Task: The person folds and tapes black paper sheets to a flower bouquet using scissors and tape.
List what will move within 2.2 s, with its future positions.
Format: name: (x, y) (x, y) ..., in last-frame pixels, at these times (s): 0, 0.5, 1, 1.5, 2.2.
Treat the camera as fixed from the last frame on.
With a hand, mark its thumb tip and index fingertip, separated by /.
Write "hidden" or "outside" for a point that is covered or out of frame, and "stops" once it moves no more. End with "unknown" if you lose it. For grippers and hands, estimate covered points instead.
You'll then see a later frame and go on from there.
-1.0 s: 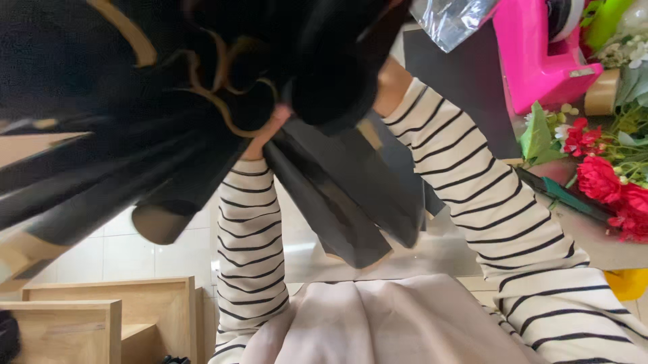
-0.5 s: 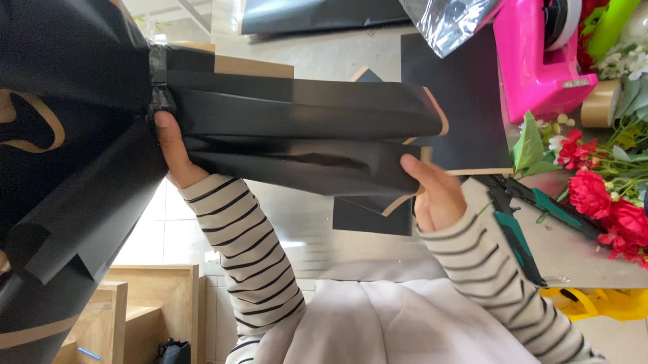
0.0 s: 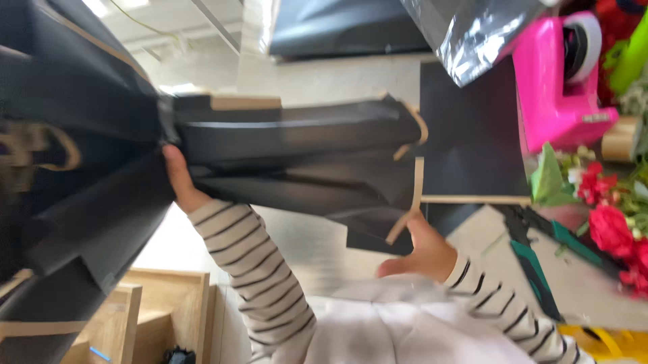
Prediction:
flower bouquet wrapped in black paper: (167, 123) (203, 138) (292, 151) (288, 154) (288, 154)
black paper sheet with gold edge: (373, 239) (373, 239) (369, 159) (332, 154) (260, 179)
left hand: (167, 140)/(189, 121) (201, 151)/(216, 146) (279, 153)/(277, 153) (324, 194)/(296, 167) (339, 208)/(343, 193)
right hand: (386, 258)/(390, 205) (382, 243)/(390, 212) (401, 226)/(386, 215) (394, 211)/(397, 217) (403, 185)/(407, 171)

